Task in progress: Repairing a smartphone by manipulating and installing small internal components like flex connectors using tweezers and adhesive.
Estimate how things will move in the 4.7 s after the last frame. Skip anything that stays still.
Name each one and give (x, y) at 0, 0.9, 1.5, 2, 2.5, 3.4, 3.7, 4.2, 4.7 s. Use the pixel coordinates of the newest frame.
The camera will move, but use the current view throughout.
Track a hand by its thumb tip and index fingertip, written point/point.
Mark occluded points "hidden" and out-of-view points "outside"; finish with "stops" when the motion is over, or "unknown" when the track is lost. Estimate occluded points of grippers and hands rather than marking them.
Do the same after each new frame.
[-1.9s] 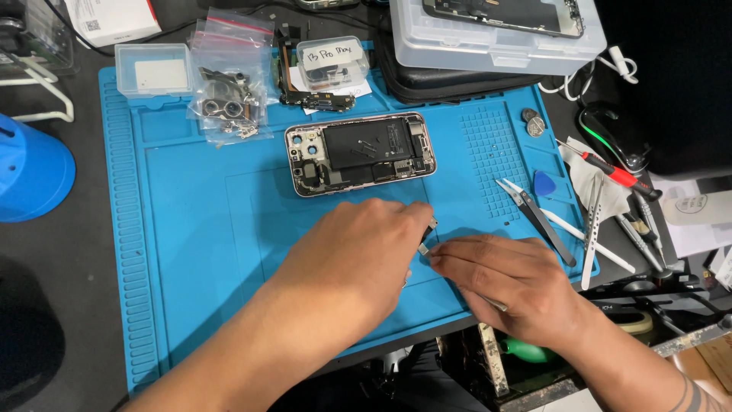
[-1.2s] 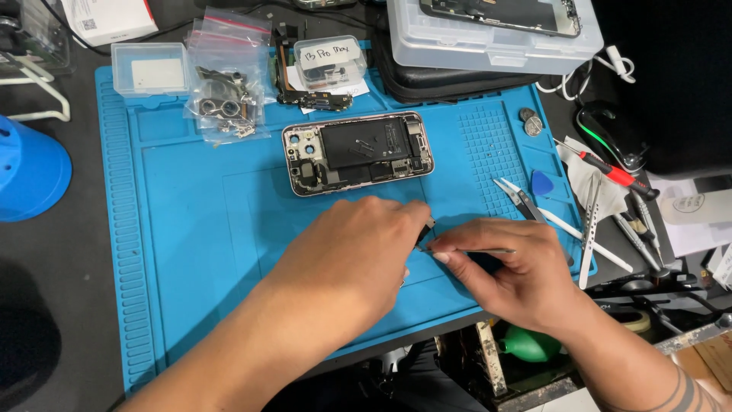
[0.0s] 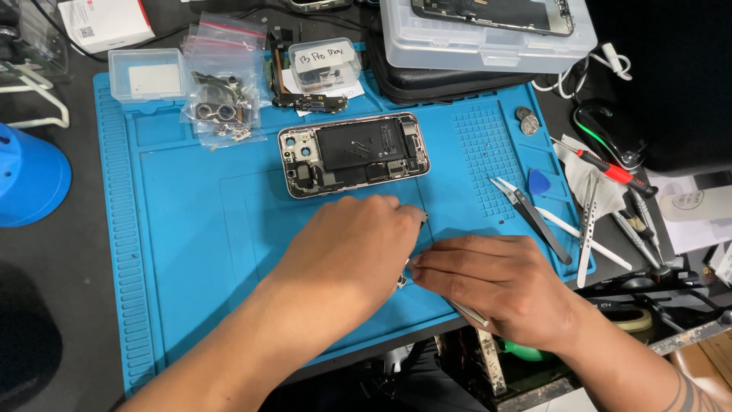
slim silver metal tweezers: (460, 308) (483, 304) (486, 304) (475, 315) (473, 312) (474, 315) (471, 327) stops
left hand: (367, 249)/(387, 256) (374, 256)/(388, 249) (359, 254)/(364, 268) (375, 256)/(384, 274) (385, 260)/(396, 275) (365, 262)/(377, 276) (370, 263)/(374, 284) stops
right hand: (446, 291)/(414, 279) (448, 288)/(432, 280) (453, 291)/(435, 283) (445, 301)/(423, 292) (443, 297)/(423, 288) (438, 300)/(424, 289) (457, 308)/(425, 293) (455, 307)/(425, 293) (444, 305)/(422, 290)

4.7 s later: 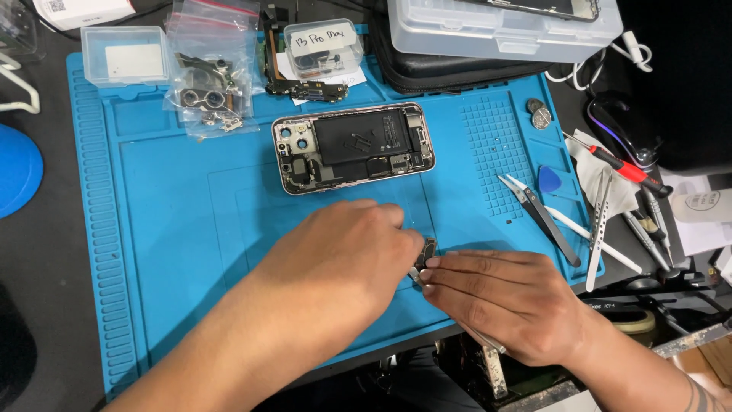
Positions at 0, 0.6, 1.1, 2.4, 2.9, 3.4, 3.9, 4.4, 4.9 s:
slim silver metal tweezers: (477, 334) (477, 335) (480, 336) (482, 331) (481, 321) (483, 320) (476, 281) (480, 285) (490, 287)
left hand: (372, 260)/(375, 286) (372, 262)/(378, 285) (372, 260)/(380, 284) (391, 264)/(382, 287) (391, 258)/(398, 277) (394, 257)/(386, 280) (413, 257)/(408, 273) (394, 249)/(394, 267) (414, 283)/(397, 270)
right hand: (450, 312)/(426, 295) (449, 313)/(425, 294) (454, 312)/(429, 295) (467, 310)/(432, 294) (454, 302)/(435, 288) (454, 297)/(437, 290) (450, 278)/(434, 278) (453, 279)/(435, 279) (458, 284)/(446, 280)

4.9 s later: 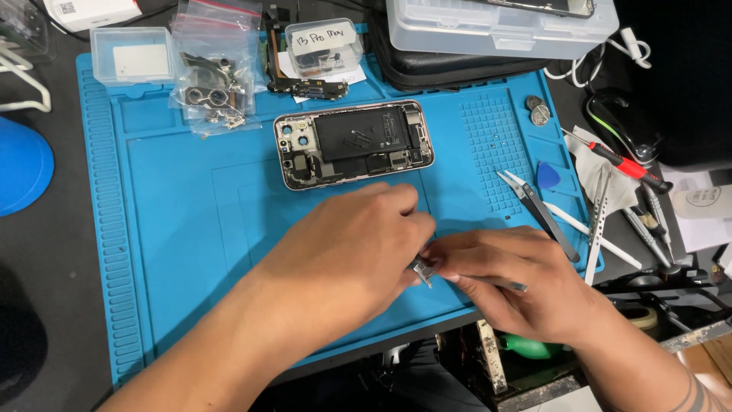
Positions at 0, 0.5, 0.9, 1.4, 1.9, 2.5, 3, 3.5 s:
slim silver metal tweezers: (486, 279) (487, 286) (474, 277) (463, 272) (460, 262) (467, 256) (457, 254) (456, 241)
left hand: (413, 277)/(396, 264) (394, 257)/(379, 253) (398, 283)/(382, 251) (354, 243)/(361, 272) (410, 286)/(395, 243) (406, 284)/(391, 253) (401, 254)/(389, 263) (383, 245)/(388, 262)
right hand: (455, 277)/(443, 273) (456, 283)/(440, 279) (438, 278)/(427, 271) (429, 277)/(418, 271) (433, 262)/(419, 258) (442, 260)/(431, 254) (438, 260)/(431, 252) (440, 247)/(431, 243)

